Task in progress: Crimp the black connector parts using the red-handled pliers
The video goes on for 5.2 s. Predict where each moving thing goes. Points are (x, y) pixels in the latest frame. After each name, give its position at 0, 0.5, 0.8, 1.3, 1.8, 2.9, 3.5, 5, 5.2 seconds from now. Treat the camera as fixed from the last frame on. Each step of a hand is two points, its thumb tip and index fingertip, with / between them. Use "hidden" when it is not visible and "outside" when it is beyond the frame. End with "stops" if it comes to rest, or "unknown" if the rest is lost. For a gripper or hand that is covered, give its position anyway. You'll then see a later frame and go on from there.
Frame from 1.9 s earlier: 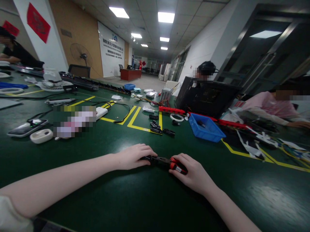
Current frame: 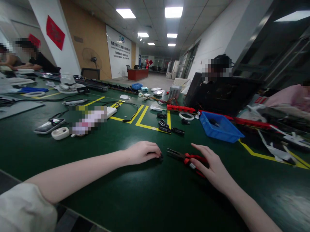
red-handled long-nose pliers: (187, 159) (187, 157) (187, 159) (189, 162) (187, 159) (185, 151) (185, 156) (182, 159) (182, 161)
black plastic connector part: (157, 156) (156, 155) (156, 155) (158, 155) (156, 154) (154, 155) (153, 149) stops
left hand: (158, 157)/(160, 158) (159, 158)/(157, 158) (159, 157)/(157, 157) (156, 154)/(159, 157) (157, 154)/(158, 155) (159, 161)/(161, 156) (157, 156)/(162, 149) (157, 157)/(162, 145) (156, 160)/(162, 149)
right hand: (191, 156)/(190, 144) (192, 162)/(192, 151) (191, 168)/(191, 153) (196, 175)/(195, 151) (193, 169)/(193, 152) (190, 158)/(193, 143) (189, 163)/(191, 148) (189, 165)/(187, 151) (188, 167)/(186, 153)

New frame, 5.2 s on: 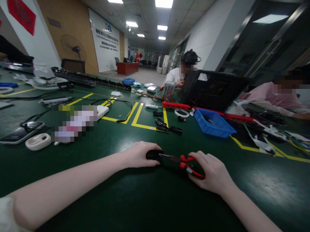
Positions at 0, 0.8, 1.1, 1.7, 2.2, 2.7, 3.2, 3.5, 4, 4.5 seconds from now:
left hand: (158, 164)/(163, 152) (159, 172)/(159, 162) (159, 171)/(161, 159) (160, 171)/(161, 159) (160, 171)/(162, 157) (159, 170)/(162, 157) (160, 170)/(163, 155) (160, 171)/(163, 152) (158, 165)/(163, 150) (158, 169)/(166, 157)

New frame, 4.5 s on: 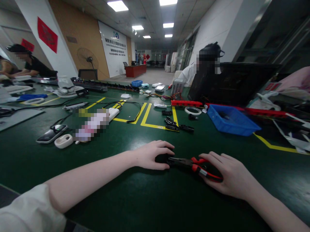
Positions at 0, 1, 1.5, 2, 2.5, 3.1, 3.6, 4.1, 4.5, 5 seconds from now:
left hand: (168, 168)/(176, 156) (169, 170)/(177, 155) (169, 170)/(177, 148) (169, 169)/(177, 147) (169, 173)/(179, 152) stops

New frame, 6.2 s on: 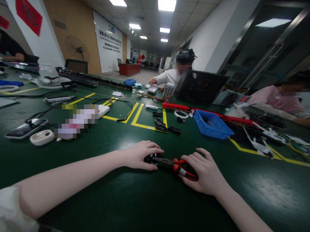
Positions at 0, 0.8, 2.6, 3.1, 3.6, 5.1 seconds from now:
red-handled long-nose pliers: (176, 165) (177, 165) (175, 161) (175, 161) (177, 156) (178, 153)
black plastic connector part: (152, 159) (152, 159) (152, 155) (150, 152) (153, 151) (154, 151)
left hand: (156, 170)/(165, 152) (158, 168)/(165, 153) (156, 165)/(163, 156) (156, 158)/(159, 156) (155, 155)/(156, 154) (154, 153)/(153, 153)

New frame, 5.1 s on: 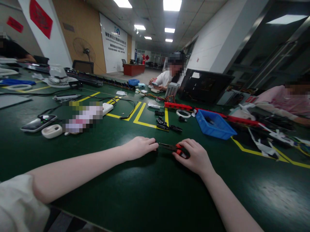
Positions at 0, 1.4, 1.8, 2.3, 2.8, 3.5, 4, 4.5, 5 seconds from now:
red-handled long-nose pliers: (178, 150) (178, 149) (176, 151) (177, 153) (175, 154) stops
left hand: (155, 150)/(154, 149) (155, 159)/(158, 152) (155, 158)/(158, 153) (155, 159)/(158, 155) (155, 159)/(159, 150) (157, 163)/(162, 137) (157, 160)/(163, 137) (158, 163)/(165, 142) (158, 163)/(164, 146)
right hand: (175, 152)/(177, 147) (180, 152)/(176, 147) (178, 154)/(174, 149) (177, 155)/(173, 150) (176, 155)/(174, 152) (175, 154)/(171, 150) (174, 154)/(172, 151) (171, 156)/(172, 153) (172, 155)/(172, 150)

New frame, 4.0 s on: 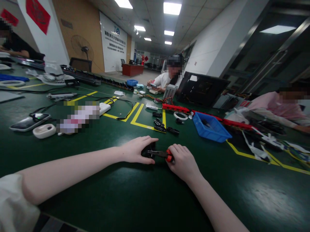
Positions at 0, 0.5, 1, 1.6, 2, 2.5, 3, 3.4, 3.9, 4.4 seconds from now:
red-handled long-nose pliers: (169, 155) (170, 157) (171, 155) (175, 152) (175, 150) (175, 153) stops
black plastic connector part: (148, 151) (149, 153) (149, 155) (151, 161) (150, 154) (149, 146) (147, 148) stops
left hand: (153, 163)/(160, 139) (154, 165)/(162, 144) (154, 165)/(161, 148) (155, 170)/(162, 164) (155, 166)/(155, 165) (154, 148)/(160, 144) (156, 153)/(158, 151) (156, 155)/(154, 146) (155, 155)/(159, 145) (149, 162)/(156, 142)
right hand: (171, 156)/(168, 153) (168, 158)/(169, 155) (169, 157)/(169, 152) (171, 153)/(172, 149) (171, 152)/(172, 147) (171, 153)/(170, 145) (171, 152)/(171, 145) (171, 153)/(170, 148) (170, 155)/(170, 152) (170, 154)/(172, 153)

